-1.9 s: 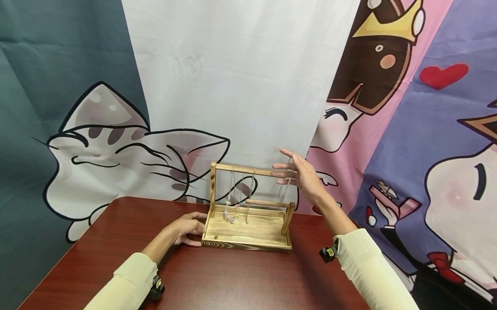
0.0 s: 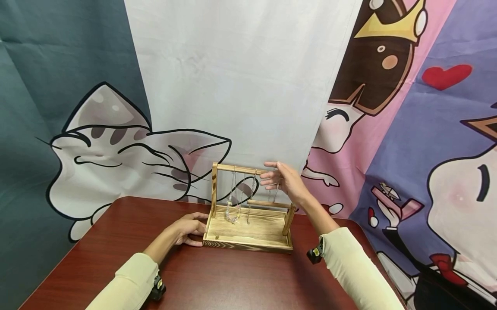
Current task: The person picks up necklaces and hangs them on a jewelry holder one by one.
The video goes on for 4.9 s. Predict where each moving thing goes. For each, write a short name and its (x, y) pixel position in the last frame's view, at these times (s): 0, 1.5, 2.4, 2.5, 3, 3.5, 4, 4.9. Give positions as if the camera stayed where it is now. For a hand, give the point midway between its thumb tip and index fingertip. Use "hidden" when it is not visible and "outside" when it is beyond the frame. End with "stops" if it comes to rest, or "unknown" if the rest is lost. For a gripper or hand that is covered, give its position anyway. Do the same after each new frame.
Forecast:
thin silver necklace with small dark pendant: (273, 191) (260, 192) stops
right hand: (270, 163) (252, 189) (260, 198) (260, 198) (259, 199) (248, 201) (234, 216) (214, 237)

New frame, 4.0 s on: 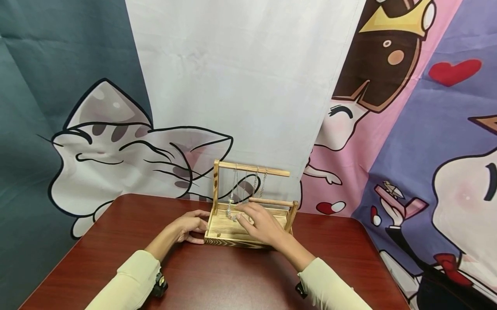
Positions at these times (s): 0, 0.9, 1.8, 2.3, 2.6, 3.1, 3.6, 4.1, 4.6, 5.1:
thin chain necklace with small pale pendant: (219, 234) hidden hidden hidden hidden (236, 236) (245, 236) (249, 235) (248, 235) (245, 235)
right hand: (235, 214) (215, 235) (211, 240) (214, 239) (220, 240) (238, 236) (253, 233) (259, 233) (253, 234) (247, 235)

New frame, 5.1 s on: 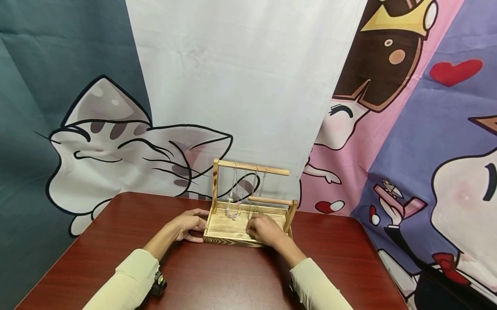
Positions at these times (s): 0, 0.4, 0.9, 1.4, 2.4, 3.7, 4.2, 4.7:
thin chain necklace with small pale pendant: (245, 233) (244, 232) (246, 231) (249, 227) (251, 228) (269, 216) (278, 199) (286, 190)
right hand: (247, 234) (250, 233) (249, 224) (252, 224) (252, 223) (264, 186) (275, 171) (286, 156)

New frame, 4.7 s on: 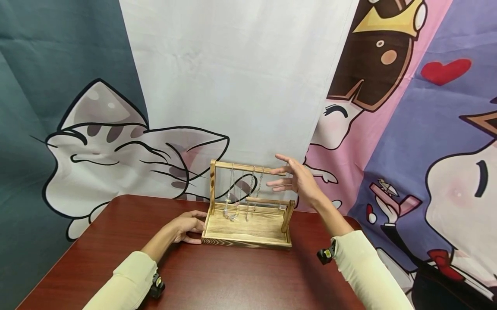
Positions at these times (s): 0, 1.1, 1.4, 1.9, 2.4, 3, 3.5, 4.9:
thin chain necklace with small pale pendant: (283, 189) (284, 183) (280, 185) (276, 190) (272, 193) stops
right hand: (282, 156) (282, 151) (277, 152) (270, 159) (268, 172) (267, 183) (267, 185) (275, 188)

